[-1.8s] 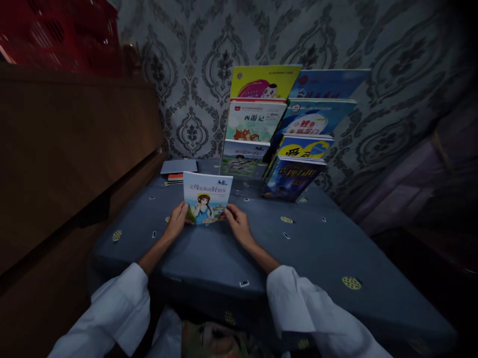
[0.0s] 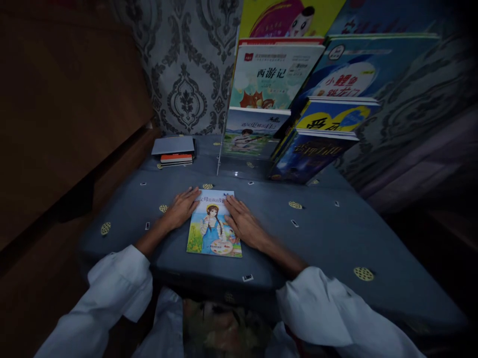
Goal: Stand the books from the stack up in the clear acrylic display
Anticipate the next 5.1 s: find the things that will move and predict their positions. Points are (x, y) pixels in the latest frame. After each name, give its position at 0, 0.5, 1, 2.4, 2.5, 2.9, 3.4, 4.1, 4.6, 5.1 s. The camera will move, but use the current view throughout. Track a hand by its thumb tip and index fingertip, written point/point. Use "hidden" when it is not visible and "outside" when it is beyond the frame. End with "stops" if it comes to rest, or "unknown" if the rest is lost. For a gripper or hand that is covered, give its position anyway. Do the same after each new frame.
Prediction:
light blue storybook with girl on cover: (214, 221) (212, 222) (214, 223) (238, 195) (247, 171) (265, 115) (254, 128) (251, 129) stops
left hand: (198, 202)/(202, 192) (201, 208)/(201, 195) (201, 206)/(199, 193) (224, 184)/(226, 178) (231, 162)/(231, 157) (231, 111)/(237, 105) (223, 125)/(224, 120) (228, 126)/(228, 128) stops
right hand: (224, 217)/(221, 201) (229, 256)/(222, 232) (228, 253)/(222, 231) (253, 201)/(247, 198) (260, 179)/(255, 178) (283, 119)/(279, 114) (273, 127)/(272, 123) (270, 127)/(266, 130) stops

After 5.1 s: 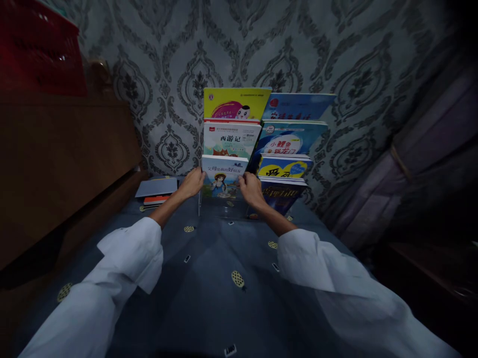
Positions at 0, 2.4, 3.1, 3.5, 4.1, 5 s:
plain gray notebook: (157, 187) (158, 194) (187, 254) (190, 258) stops
left hand: (204, 173)/(205, 175) (156, 206)/(166, 203) (171, 271)/(186, 276) (168, 275)/(185, 281) (168, 278)/(185, 279) (179, 247)/(184, 235)
right hand: (239, 176)/(236, 178) (214, 240)/(208, 237) (207, 248)/(199, 243) (170, 258)/(164, 249) (191, 238)/(188, 226) (203, 275)/(201, 252)

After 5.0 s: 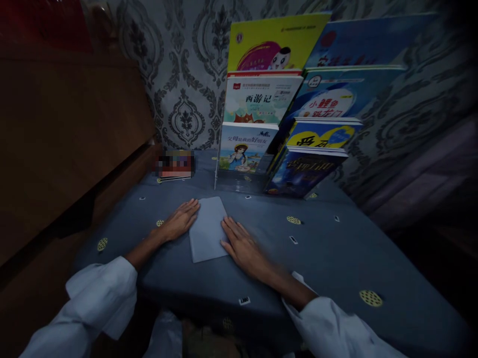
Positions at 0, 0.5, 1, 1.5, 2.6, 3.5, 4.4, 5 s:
left hand: (197, 216)/(201, 206) (203, 216)/(208, 205) (219, 213)/(224, 204) (227, 244)/(231, 228) (199, 255)/(201, 233) (187, 257)/(204, 244) (190, 261)/(209, 249) (197, 257)/(209, 245)
right hand: (221, 242)/(218, 222) (223, 252)/(220, 230) (225, 252)/(221, 229) (229, 251)/(224, 231) (227, 255)/(223, 238) (228, 262)/(222, 247) (225, 264)/(218, 246) (226, 257)/(219, 245)

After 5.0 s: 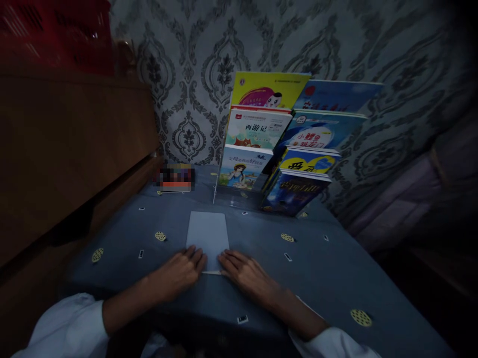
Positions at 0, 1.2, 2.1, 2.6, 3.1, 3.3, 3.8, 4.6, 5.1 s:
plain gray notebook: (208, 241) (218, 216) (211, 235) (212, 241) stops
left hand: (194, 272)/(207, 259) (198, 197)/(197, 208) (199, 227)/(193, 234) (198, 224)/(201, 216) (198, 226)/(199, 215) (205, 237)/(206, 223) (227, 293)/(235, 266) (212, 255)/(218, 247) (199, 222)/(200, 212)
right hand: (224, 272)/(217, 259) (227, 230)/(229, 239) (224, 236)/(225, 232) (209, 232)/(201, 220) (225, 226)/(220, 215) (224, 226)/(220, 215) (224, 225)/(220, 215) (219, 254)/(217, 236) (218, 260)/(217, 239)

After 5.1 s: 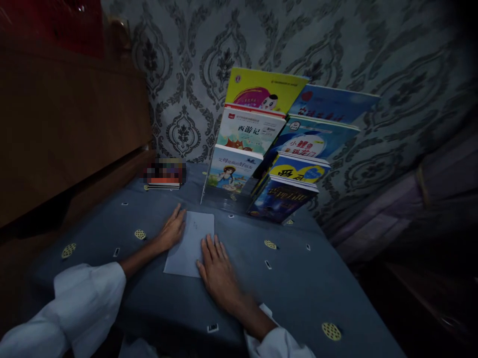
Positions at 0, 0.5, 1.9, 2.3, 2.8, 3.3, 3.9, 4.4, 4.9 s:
plain gray notebook: (192, 242) (192, 241) (230, 188) (242, 160) (239, 162) (233, 170) stops
left hand: (184, 221)/(186, 211) (184, 219)/(181, 209) (206, 173)/(202, 182) (222, 148)/(217, 156) (222, 150)/(218, 158) (215, 162)/(213, 162) (211, 169)/(210, 167) (171, 181)/(173, 175) (171, 180)/(177, 177)
right hand: (197, 262)/(199, 241) (198, 261)/(200, 240) (243, 201)/(243, 203) (257, 169)/(257, 171) (254, 169)/(254, 170) (248, 177)/(251, 169) (249, 177)/(247, 175) (244, 190)/(247, 182) (212, 220)/(208, 215)

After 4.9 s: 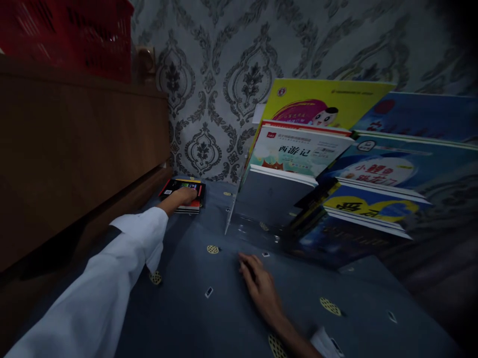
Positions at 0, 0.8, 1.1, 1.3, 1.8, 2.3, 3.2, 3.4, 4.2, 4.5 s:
black book with colorful pictures: (184, 191) (202, 295) (203, 304) (204, 302) (202, 299) (201, 298) (200, 298) (201, 301) (201, 313) (200, 320)
left hand: (189, 203)/(194, 198) (175, 305)/(203, 316) (175, 299)/(199, 294) (180, 276)/(192, 262) (181, 271)/(191, 257) (181, 270)/(191, 257) (218, 291)/(230, 276) (221, 333)/(239, 318) outside/(236, 353) outside/(225, 341)
right hand: (243, 264)/(236, 254) (229, 272)/(220, 262) (221, 286)/(209, 271) (219, 285)/(207, 270) (193, 273)/(185, 255) (216, 265)/(211, 247) (225, 258)/(221, 237) (223, 257)/(219, 239) (236, 328)/(221, 297) outside/(221, 317)

